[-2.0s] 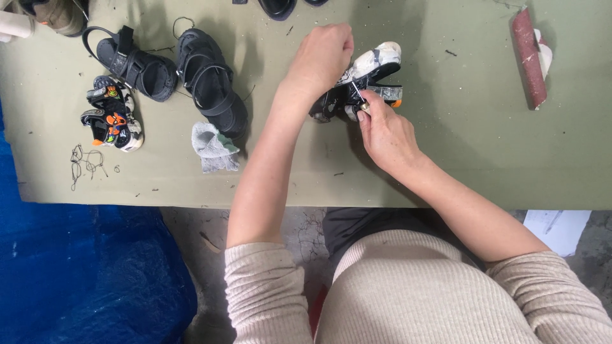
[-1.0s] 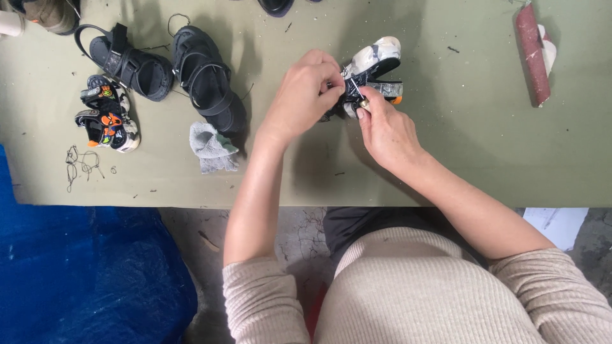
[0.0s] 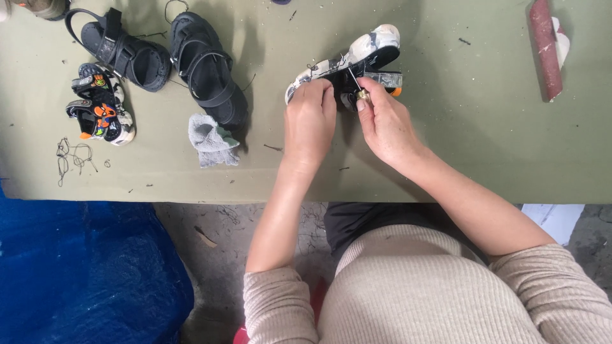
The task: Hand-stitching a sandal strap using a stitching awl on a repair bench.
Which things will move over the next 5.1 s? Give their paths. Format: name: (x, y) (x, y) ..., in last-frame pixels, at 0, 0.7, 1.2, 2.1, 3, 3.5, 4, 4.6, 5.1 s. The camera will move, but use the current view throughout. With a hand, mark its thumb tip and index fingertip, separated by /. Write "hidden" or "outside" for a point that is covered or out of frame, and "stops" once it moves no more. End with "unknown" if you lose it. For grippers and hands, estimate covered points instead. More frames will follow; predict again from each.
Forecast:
child's sandal with white camouflage sole: (350, 69) (348, 74) (349, 79) (353, 74) (355, 73) stops
stitching awl with pale handle: (362, 94) (357, 100) (364, 102) (370, 100) (365, 99) (367, 102) (368, 103) (374, 106) (377, 104)
black stitching thread: (312, 69) (336, 68) (340, 70) (340, 61) stops
left hand: (324, 88)/(329, 89) (325, 78)/(331, 73) (330, 73)/(333, 70) (326, 74)/(337, 68) (339, 70)/(343, 69) stops
right hand: (361, 103)/(360, 82) (357, 110)/(355, 87) (365, 113)/(362, 90) (367, 109)/(367, 88) (363, 106)/(366, 80) (368, 101)/(366, 77) (366, 108)/(369, 75) (373, 109)/(374, 75) (377, 107)/(374, 72)

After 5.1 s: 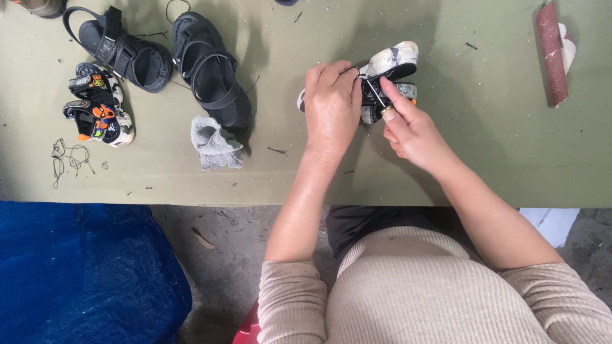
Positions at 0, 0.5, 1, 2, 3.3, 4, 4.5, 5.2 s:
stitching awl with pale handle: (386, 110) (385, 113) (385, 111) (383, 116) (394, 114) (396, 88) (383, 95) (382, 97)
black stitching thread: (353, 70) (352, 69) (351, 67) (341, 79) (337, 78) (332, 88) (334, 80) (332, 79)
left hand: (354, 77)/(355, 72) (352, 77)/(354, 69) (352, 74)/(352, 67) (343, 82)/(344, 73) (342, 80)/(342, 72) (338, 89)/(341, 81) (322, 87)/(332, 70) (310, 83)/(323, 67)
right hand: (387, 114)/(383, 78) (385, 120)/(385, 84) (382, 119)/(385, 82) (383, 126)/(379, 98) (395, 123)/(389, 101) (387, 100)/(406, 53) (377, 108)/(394, 65) (375, 110)/(393, 67)

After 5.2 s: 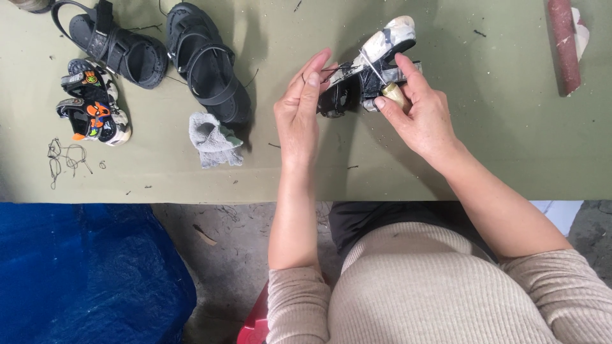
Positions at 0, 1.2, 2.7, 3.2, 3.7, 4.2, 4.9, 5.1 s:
child's sandal with white camouflage sole: (361, 70) (355, 71) (361, 66) (360, 65) (357, 61) stops
stitching awl with pale handle: (388, 88) (388, 81) (388, 100) (388, 99) (380, 92) (376, 89) (377, 80) (376, 81)
black stitching thread: (337, 70) hidden (373, 119) stops
left hand: (314, 75)/(328, 57) (375, 180)/(376, 167) (346, 74)/(333, 50) (346, 73)/(334, 64) (342, 68)/(330, 64) stops
right hand: (381, 102)/(400, 56) (380, 96)/(388, 64) (387, 111)/(385, 75) (387, 108)/(385, 72) (377, 100)/(377, 62) (374, 92)/(369, 65) (375, 82)/(370, 55) (372, 83)/(369, 55)

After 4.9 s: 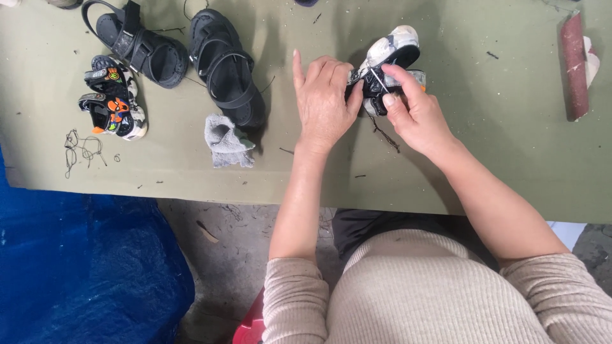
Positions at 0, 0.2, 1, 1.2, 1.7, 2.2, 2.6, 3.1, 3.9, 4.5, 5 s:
stitching awl with pale handle: (390, 96) (389, 96) (387, 94) (384, 101) (375, 109) stops
left hand: (359, 79)/(349, 74) (359, 79)/(349, 75) (362, 82)/(352, 77) (356, 85)/(353, 72) (349, 87)/(351, 84) (355, 74)/(356, 72) (363, 57)/(367, 62) (353, 80)/(360, 83) (347, 71)/(348, 83) (347, 67)/(347, 85) (356, 70)/(360, 76)
right hand: (388, 97)/(385, 71) (385, 98)/(384, 71) (387, 97)/(386, 77) (381, 104)/(381, 80) (371, 117)/(378, 82) (376, 116)/(386, 81) (377, 117)/(387, 82) (374, 116)/(382, 81) stops

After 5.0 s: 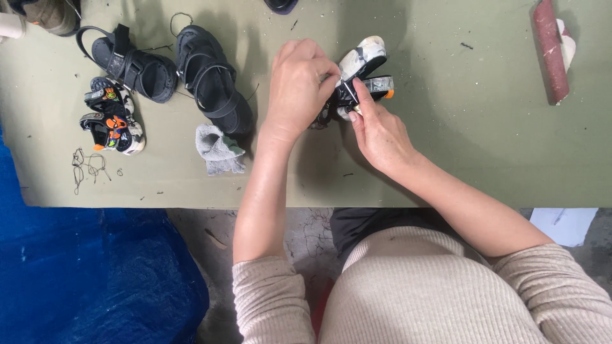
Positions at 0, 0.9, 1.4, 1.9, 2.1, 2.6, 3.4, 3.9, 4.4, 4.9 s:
child's sandal with white camouflage sole: (348, 82) (342, 84) (344, 85) (343, 89) (345, 89) (364, 78) (372, 75) (375, 72) stops
stitching awl with pale handle: (358, 107) (356, 107) (356, 111) (354, 114) (354, 114) (378, 102) (383, 101) (384, 94) (378, 89) (380, 94)
black stitching thread: hidden (329, 80) (332, 85) (327, 96) (329, 93) (353, 76) (365, 66) (369, 58) (362, 53) (363, 59)
left hand: (330, 72)/(334, 78) (314, 73)/(326, 78) (323, 90)/(332, 93) (320, 87)/(327, 85) (321, 86)/(330, 85) (347, 72)/(351, 75) (353, 75)/(347, 90) (343, 69)/(352, 79) (351, 57)/(350, 70) (352, 60)/(349, 80)
right hand: (354, 116)/(358, 81) (354, 116)/(358, 81) (352, 118)/(355, 84) (355, 120)/(353, 91) (354, 122)/(352, 93) (379, 114)/(377, 88) (380, 112)/(387, 93) (383, 98)/(382, 108) (376, 94)/(370, 98) (379, 94)/(385, 109)

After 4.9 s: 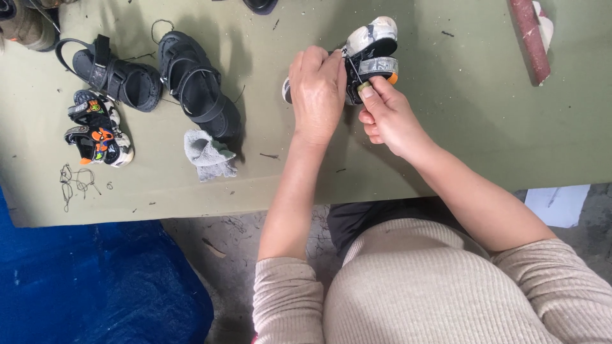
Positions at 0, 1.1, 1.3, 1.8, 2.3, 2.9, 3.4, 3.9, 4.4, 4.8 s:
stitching awl with pale handle: (363, 87) (371, 94) (371, 96) (372, 96) (375, 95) (378, 102) (380, 99) (382, 102) (391, 100) (390, 95)
left hand: (333, 55)/(332, 75) (337, 59)/(339, 66) (341, 59)/(342, 58) (340, 59)/(343, 57) (342, 58)/(342, 56) (338, 56)/(339, 50) (328, 66)/(333, 54) (331, 68)/(338, 60) (330, 67)/(334, 68) (327, 70)/(330, 72)
right hand: (363, 87)/(370, 102) (372, 95)/(363, 81) (376, 95)/(368, 90) (373, 106)/(373, 86) (376, 98)/(372, 78) (377, 111)/(375, 87) (384, 113)/(381, 86) (388, 112)/(381, 90) (395, 107)/(387, 88) (396, 109)/(394, 84)

